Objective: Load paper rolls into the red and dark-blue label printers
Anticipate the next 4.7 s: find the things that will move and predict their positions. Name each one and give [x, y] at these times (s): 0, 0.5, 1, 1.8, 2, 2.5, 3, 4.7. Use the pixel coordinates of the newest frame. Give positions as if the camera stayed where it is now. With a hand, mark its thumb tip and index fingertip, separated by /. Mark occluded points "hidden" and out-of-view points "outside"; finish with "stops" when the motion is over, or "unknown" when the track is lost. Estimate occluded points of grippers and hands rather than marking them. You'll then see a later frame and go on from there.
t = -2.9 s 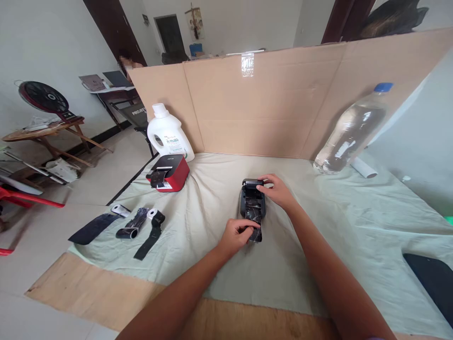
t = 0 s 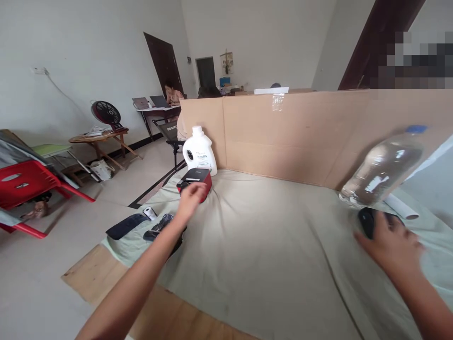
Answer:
red label printer: [196, 182] [194, 182] [259, 209] [275, 228] [275, 227] [275, 227] [274, 228] [270, 218]
black-wrapped paper roll: hidden [188, 187] [255, 223] [273, 243] [274, 243] [272, 241] [271, 241] [187, 208]
left hand: [205, 187]/[207, 186] [185, 181]/[188, 183] [241, 208]/[241, 195] [257, 234]/[252, 212] [257, 235]/[253, 215] [257, 234]/[256, 230] [256, 236]/[256, 228] [264, 240]/[263, 224]
right hand: [348, 227]/[367, 207] [191, 199]/[207, 177] [256, 237]/[283, 208] [269, 252]/[297, 226] [269, 251]/[298, 224] [270, 252]/[292, 227] [271, 251]/[299, 224] [177, 202]/[180, 199]

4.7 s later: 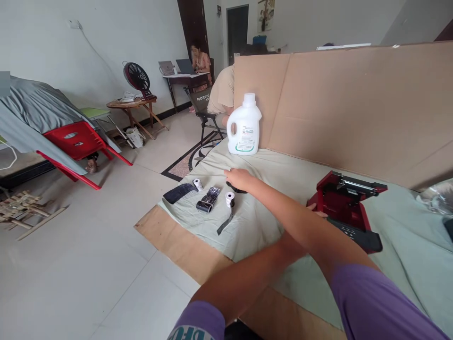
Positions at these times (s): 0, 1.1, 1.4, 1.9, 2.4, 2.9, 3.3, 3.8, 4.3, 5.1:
red label printer: [345, 212] [351, 216] [362, 222] [362, 222] [362, 222] [362, 222] [362, 222] [362, 222] [366, 223] [360, 226]
white paper roll with black strip: [230, 199] [251, 195] [286, 182] [296, 186] [301, 198] [352, 213] [350, 217] [340, 218] [355, 224] hidden
left hand: [331, 234]/[330, 217] [332, 233]/[329, 218] [296, 205]/[297, 205] [292, 201]/[289, 202] [297, 201]/[294, 201] [354, 219]/[366, 206] [356, 224]/[360, 216] [352, 238]/[359, 221] [356, 237]/[364, 248] [349, 220]/[349, 211]
right hand: [227, 179]/[227, 176] [261, 200]/[261, 195] [310, 198]/[311, 193] [334, 186]/[321, 192] [320, 203]/[315, 190] [369, 222]/[345, 186] [376, 222]/[367, 219] [345, 215]/[339, 211] [374, 203]/[376, 213] [368, 225]/[366, 205]

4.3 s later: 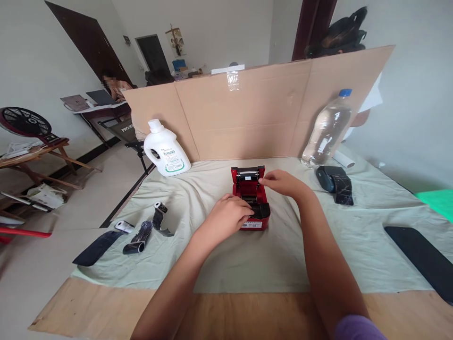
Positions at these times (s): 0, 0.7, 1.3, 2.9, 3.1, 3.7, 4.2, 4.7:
red label printer: [251, 199] [250, 203] [250, 202] [224, 188] [190, 175] [174, 179] stops
black-wrapped paper roll: [160, 212] [160, 212] [160, 212] [160, 212] [160, 212] [160, 212] [160, 217] [161, 227]
left hand: [247, 214]/[255, 218] [241, 202]/[243, 195] [235, 203]/[233, 181] [217, 198]/[218, 181] [182, 181]/[187, 172] [165, 179]/[168, 177] [162, 216]/[167, 209] [166, 225]/[161, 214]
right hand: [257, 181]/[263, 187] [263, 197]/[262, 182] [264, 199]/[261, 182] [224, 208]/[229, 180] [191, 191]/[198, 167] [168, 190]/[176, 172] [320, 182]/[324, 178] [321, 180]/[342, 171]

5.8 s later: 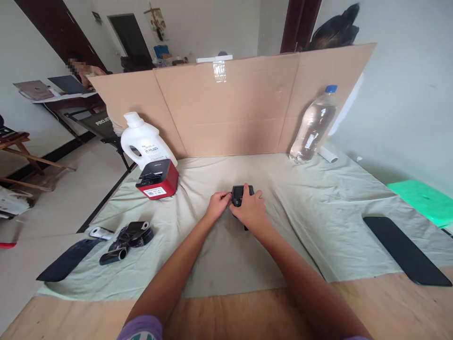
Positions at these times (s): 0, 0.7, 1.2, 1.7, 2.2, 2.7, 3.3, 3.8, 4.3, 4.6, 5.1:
dark-blue label printer: [241, 197] [244, 201] [244, 201] [244, 201] [243, 199] [242, 199] [245, 208] stops
black-wrapped paper roll: hidden [247, 211] [246, 212] [246, 210] [246, 210] [245, 204] [233, 191] [224, 188] [225, 187] [224, 188] [229, 193]
left hand: [230, 196]/[236, 195] [233, 199]/[234, 195] [232, 199]/[233, 196] [230, 200]/[233, 194] [229, 200]/[232, 193] [229, 200]/[233, 194] [229, 191]/[231, 179] [219, 189]/[216, 181] [223, 190]/[221, 183] [227, 197]/[225, 188] [229, 211]/[226, 177]
right hand: [231, 204]/[247, 185] [251, 186]/[248, 196] [254, 197]/[244, 192] [251, 181]/[248, 185] [250, 179]/[249, 180] [243, 198]/[242, 192] [237, 189]/[240, 195] [230, 195]/[223, 182] [230, 193]/[224, 182] [228, 192]/[223, 184] [235, 194]/[225, 177]

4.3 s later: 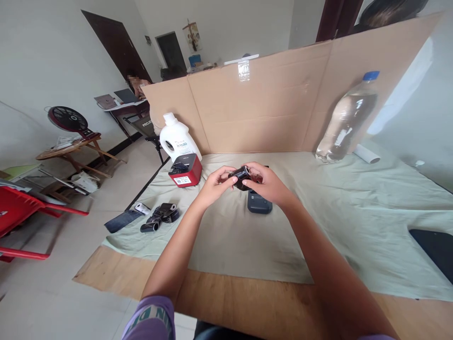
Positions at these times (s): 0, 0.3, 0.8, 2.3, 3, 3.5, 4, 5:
black-wrapped paper roll: [241, 176] [240, 177] [243, 182] [242, 187] [218, 193] [172, 223] stops
black-wrapped paper roll: [169, 212] [169, 212] [169, 212] [169, 212] [169, 212] [169, 212] [169, 212] [246, 180]
left hand: [238, 178]/[237, 173] [242, 185]/[241, 177] [243, 197]/[242, 167] [240, 194]/[248, 178] [223, 199]/[218, 189] [178, 224]/[168, 228] [162, 203]/[155, 204] [247, 177]/[252, 174]
right hand: [244, 181]/[240, 171] [243, 180]/[239, 174] [249, 181]/[241, 166] [250, 185]/[241, 177] [224, 198]/[219, 193] [212, 225]/[207, 221] [212, 220]/[209, 218] [257, 183]/[249, 175]

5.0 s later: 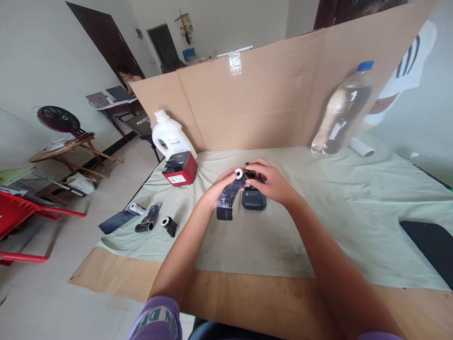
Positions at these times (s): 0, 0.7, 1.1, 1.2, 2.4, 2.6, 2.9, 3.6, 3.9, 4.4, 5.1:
dark-blue label printer: [254, 195] [254, 195] [254, 195] [254, 195] [252, 192] [251, 192] [253, 193] [335, 173] [357, 177] [364, 172] [353, 176]
black-wrapped paper roll: [239, 178] [245, 183] [250, 181] [251, 181] [254, 199] [253, 199] [255, 201] [341, 183] [365, 185] stops
left hand: [238, 174]/[245, 171] [250, 188]/[246, 173] [248, 194]/[242, 180] [248, 195]/[243, 181] [247, 189]/[240, 196] [248, 189]/[241, 194] [247, 190]/[245, 185] [335, 170]/[317, 160] [358, 172]/[342, 165] unknown
right hand: [248, 180]/[240, 172] [252, 182]/[247, 176] [259, 179]/[251, 177] [259, 180]/[251, 178] [256, 186]/[256, 178] [256, 186]/[256, 179] [255, 186]/[255, 182] [347, 159]/[339, 157] [370, 163]/[365, 162] [332, 163]/[334, 155] [179, 183]/[194, 163]

